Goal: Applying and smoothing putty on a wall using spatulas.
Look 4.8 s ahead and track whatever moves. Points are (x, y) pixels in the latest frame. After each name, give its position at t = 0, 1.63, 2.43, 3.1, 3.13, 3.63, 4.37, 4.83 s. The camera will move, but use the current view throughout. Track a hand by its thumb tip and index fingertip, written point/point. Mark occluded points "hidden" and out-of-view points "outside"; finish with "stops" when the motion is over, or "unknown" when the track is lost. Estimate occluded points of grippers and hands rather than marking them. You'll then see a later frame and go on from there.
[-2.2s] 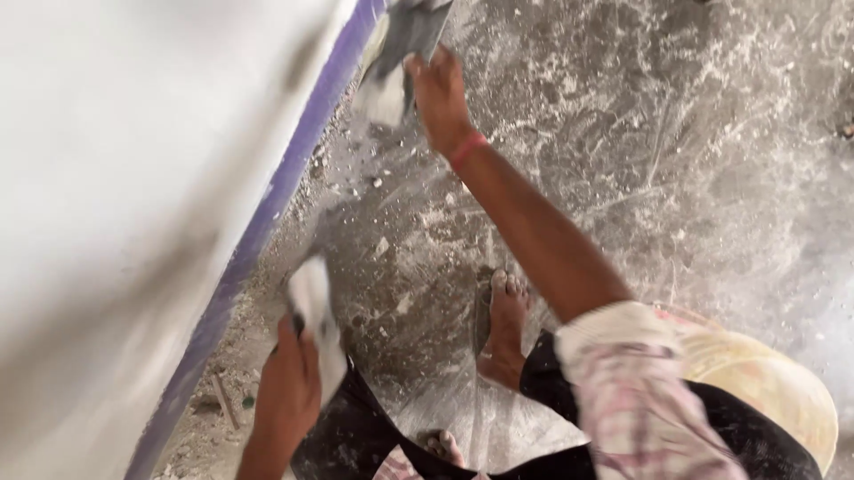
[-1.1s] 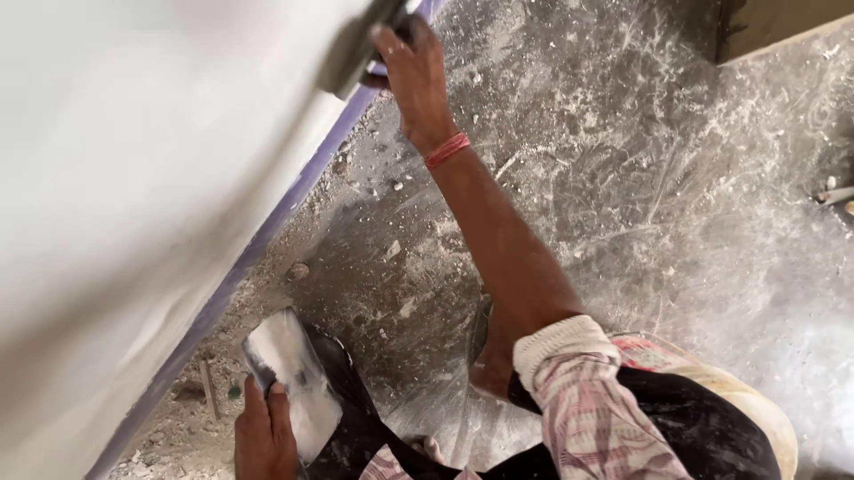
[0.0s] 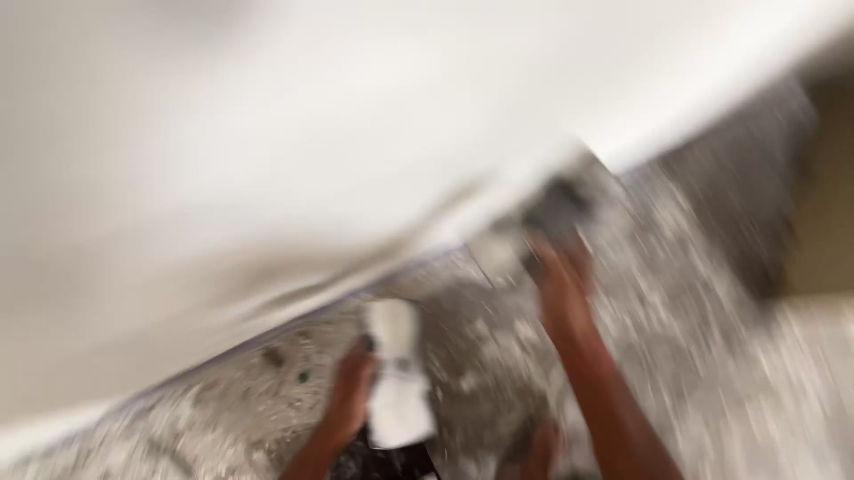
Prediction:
putty-covered steel spatula blade: (396, 373) (458, 353) outside outside outside (481, 396) (451, 345) (461, 342)
dark steel spatula blade: (540, 224) outside outside outside outside outside (510, 387) (514, 389)
left hand: (371, 361)/(373, 362) (428, 351)/(437, 333) outside outside outside (458, 384)/(466, 397) (434, 337)/(437, 325) (436, 316)/(445, 305)
right hand: (536, 248)/(530, 236) outside outside outside outside outside (543, 399)/(535, 385) (537, 411)/(538, 405)

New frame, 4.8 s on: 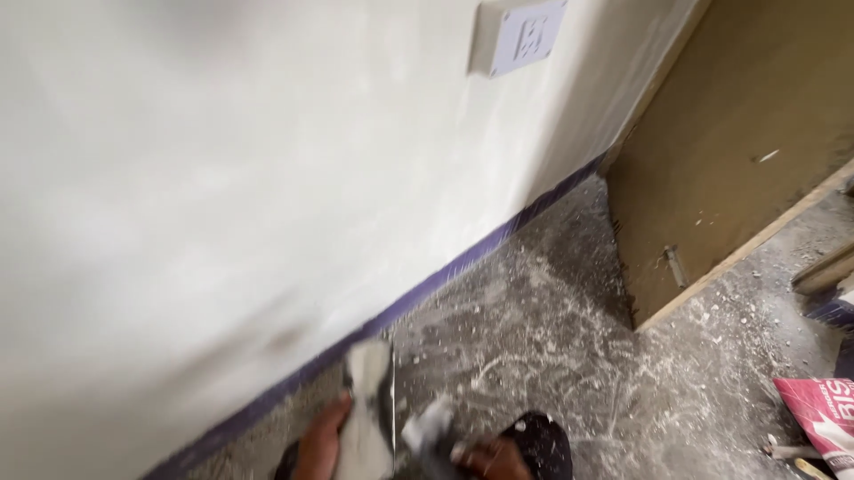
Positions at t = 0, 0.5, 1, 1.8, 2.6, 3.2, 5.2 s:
putty-covered steel spatula blade: (367, 409) (358, 438) (311, 448) outside (345, 470) (312, 457) hidden
dark steel spatula blade: (435, 443) (410, 385) (439, 448) (341, 459) (423, 453) outside outside
left hand: (334, 389)/(346, 385) (329, 435)/(346, 434) (317, 445)/(342, 455) (310, 447)/(332, 448) (321, 460)/(327, 456) (285, 459)/(292, 451) unknown
right hand: (460, 452)/(462, 449) (420, 386)/(429, 353) (449, 446)/(439, 421) (367, 453)/(376, 412) outside/(437, 470) outside outside

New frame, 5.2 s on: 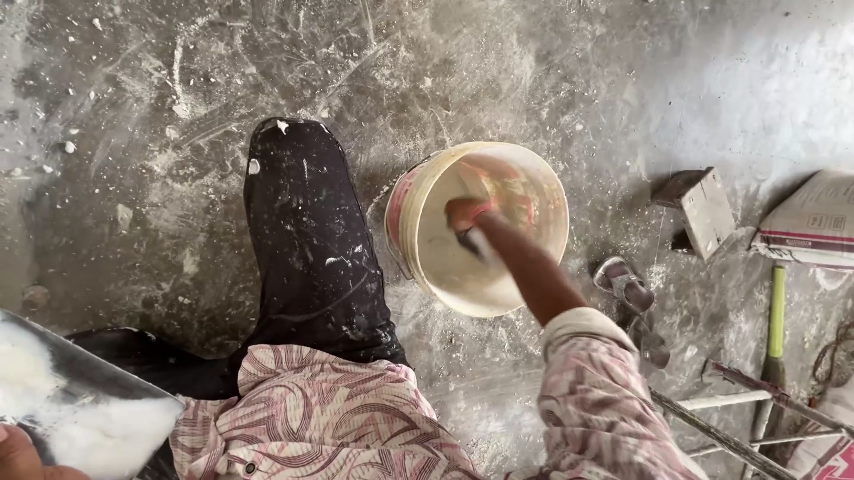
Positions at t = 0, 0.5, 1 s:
dark steel spatula blade: (471, 241) (441, 255) (440, 262)
right hand: (458, 237)/(456, 233) (422, 252)/(417, 244) (432, 266)/(409, 246)

